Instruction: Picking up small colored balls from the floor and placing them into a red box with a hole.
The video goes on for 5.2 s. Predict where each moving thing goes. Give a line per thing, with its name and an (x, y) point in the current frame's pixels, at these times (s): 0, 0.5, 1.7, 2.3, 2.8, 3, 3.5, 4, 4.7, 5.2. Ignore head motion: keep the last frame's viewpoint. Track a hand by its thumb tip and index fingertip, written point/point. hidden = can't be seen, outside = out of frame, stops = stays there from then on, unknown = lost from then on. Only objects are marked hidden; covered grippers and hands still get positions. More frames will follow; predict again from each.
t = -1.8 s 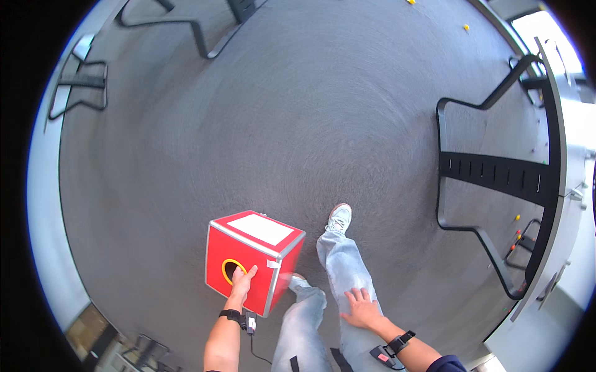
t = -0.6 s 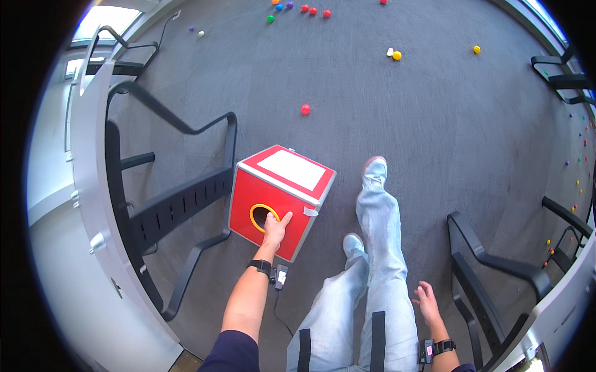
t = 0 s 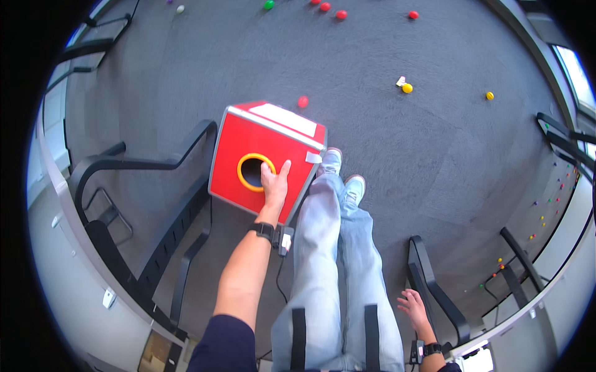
red box with a hole: (265, 163) (258, 152) (261, 146) stops
left hand: (287, 167)/(274, 166) (272, 152)/(267, 151) outside unknown
right hand: (409, 296)/(405, 293) (418, 304)/(407, 304) outside unknown

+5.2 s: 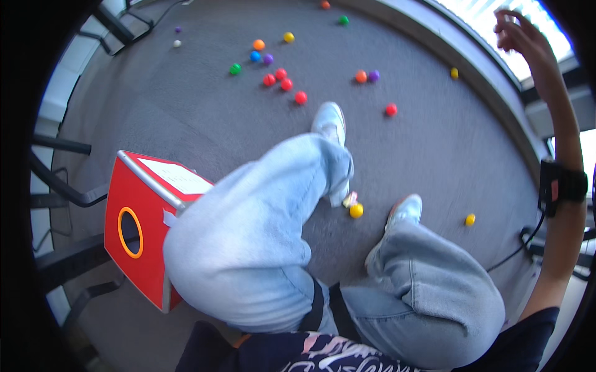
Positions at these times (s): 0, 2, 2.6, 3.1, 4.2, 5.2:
yellow capsule ball: (356, 210) (356, 210) (356, 210) hidden hidden (316, 175)
yellow capsule ball: (470, 219) hidden hidden hidden (465, 223) (352, 174)
red-bordered label with yellow backing: (349, 199) (349, 199) (349, 199) hidden hidden (308, 182)
right hand: (505, 29)/(494, 18) outside (451, 331)/(453, 308) (561, 278)/(561, 265) (462, 227)/(463, 220) (388, 138)/(381, 125)

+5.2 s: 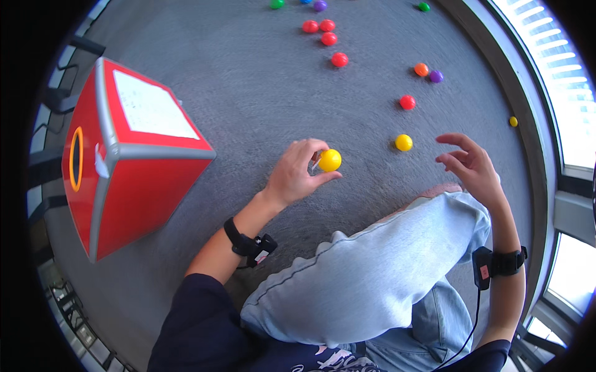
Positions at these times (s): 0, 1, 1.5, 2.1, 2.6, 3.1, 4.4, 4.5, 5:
yellow capsule ball: (330, 160) (422, 148) (443, 168) (493, 205) (508, 212) (500, 196) (491, 186) (488, 181) (490, 196)
red-bordered label with yellow backing: (315, 165) (399, 142) (385, 133) (380, 128) (403, 146) (401, 136) (400, 125) (401, 125) (410, 140)
small white sticker: hidden (425, 134) (426, 142) (448, 162) (461, 161) (452, 148) (443, 140) (442, 137) hidden
left hand: (336, 174)/(326, 148) (388, 156)/(389, 122) (389, 137)/(392, 132) (393, 131)/(392, 129) (418, 153)/(414, 149) (411, 142)/(411, 141) (403, 123)/(407, 124) (403, 122)/(406, 123) (415, 137)/(412, 136)
right hand: (443, 158)/(439, 136) (436, 144)/(402, 148) (439, 154)/(410, 150) (454, 178)/(441, 155) (469, 182)/(455, 155) (463, 167)/(447, 144) (459, 159)/(434, 141) (452, 156)/(435, 136) (434, 165)/(432, 141)

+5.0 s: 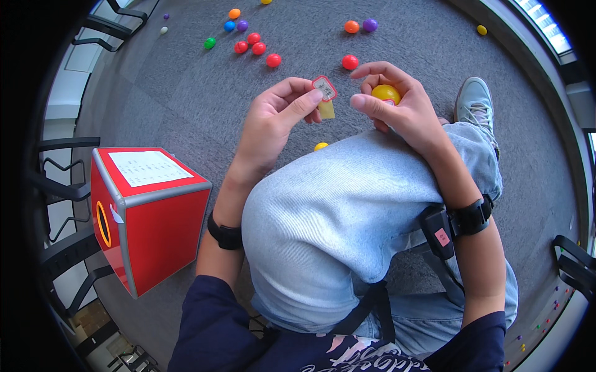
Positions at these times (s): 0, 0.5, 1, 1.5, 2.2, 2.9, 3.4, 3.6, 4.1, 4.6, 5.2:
yellow capsule ball: (386, 95) (385, 100) (382, 102) (390, 96) (379, 93) (375, 85) (376, 85) (379, 87) (380, 85) (375, 88) (385, 78)
red-bordered label with yellow backing: (325, 96) (333, 102) (328, 93) (314, 90) (304, 124) stops
small white sticker: hidden hidden hidden (379, 98) (374, 88) (365, 72) (362, 73) (362, 77) (364, 88) (363, 90) (369, 75)
left hand: (315, 91)/(322, 91) (325, 98)/(333, 97) (319, 91)/(327, 91) (306, 87)/(311, 88) (297, 98)/(297, 87) (339, 89)/(347, 80) (333, 73)/(339, 73) (299, 37)/(311, 38) (310, 40)/(308, 19) (362, 80)/(361, 72) (349, 84)/(344, 82)
right hand: (352, 105)/(352, 84) (353, 104)/(346, 94) (354, 106)/(349, 102) (368, 76)/(358, 85) (385, 72)/(365, 75) (388, 61)/(356, 78) (390, 61)/(356, 79) (393, 58)/(361, 87) (392, 59)/(365, 92) (385, 62)/(359, 93) (403, 53)/(368, 88)

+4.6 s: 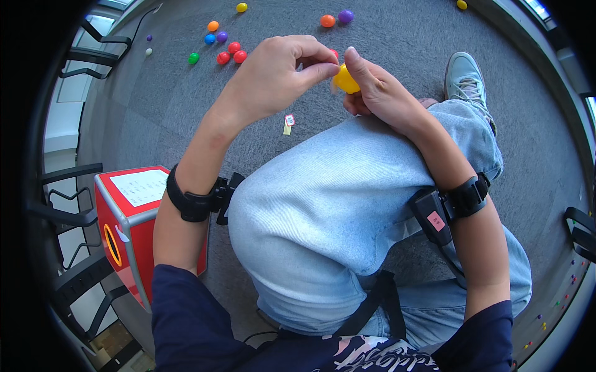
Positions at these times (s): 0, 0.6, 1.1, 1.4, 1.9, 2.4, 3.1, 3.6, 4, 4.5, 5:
yellow capsule ball: (347, 78) (358, 66) (356, 68) (350, 72) (340, 73) (336, 72) (328, 74) (345, 88) (346, 88) (343, 87) (350, 78)
small white sticker: (335, 82) (340, 66) (336, 67) (334, 67) (317, 60) (335, 85) (294, 60) (326, 83) (332, 87) (334, 97) (308, 87)
left hand: (332, 72)/(331, 65) (319, 79)/(315, 77) (309, 61)/(311, 53) (328, 74)/(328, 64) (313, 60)/(314, 56) (321, 88)/(332, 83) (281, 69)/(292, 60) (318, 92)/(322, 81) (326, 94)/(328, 87) (328, 102)/(331, 93) (303, 93)/(305, 89)
right hand: (351, 49)/(335, 86) (369, 37)/(343, 79) (368, 41)/(342, 81) (359, 43)/(335, 81) (347, 58)/(333, 65) (348, 66)/(336, 57) (346, 72)/(332, 53) (343, 73)/(338, 71) (341, 79)/(332, 75) (344, 83)/(333, 77) (350, 70)/(342, 64)

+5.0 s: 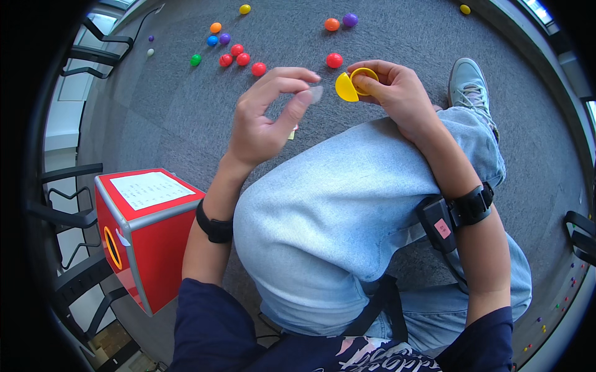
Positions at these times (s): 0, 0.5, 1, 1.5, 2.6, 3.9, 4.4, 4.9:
yellow capsule ball: (356, 85) (370, 76) (367, 87) (370, 77) (364, 74) (415, 80) (404, 83) (401, 80)
small white sticker: (315, 94) (259, 124) (270, 122) (276, 123) (303, 109) (259, 156) hidden hidden
left hand: (310, 100)/(311, 95) (252, 126)/(258, 122) (262, 126)/(268, 122) (269, 125)/(274, 123) (296, 110)/(303, 110) (253, 159)/(258, 155) (274, 153)/(272, 151) (279, 161)/(277, 159)
right hand: (356, 77)/(348, 70) (367, 79)/(359, 71) (366, 79)/(362, 76) (365, 76)/(360, 70) (364, 76)/(353, 73) (404, 75)/(401, 59) (401, 68)/(395, 61) (392, 73)/(392, 61)

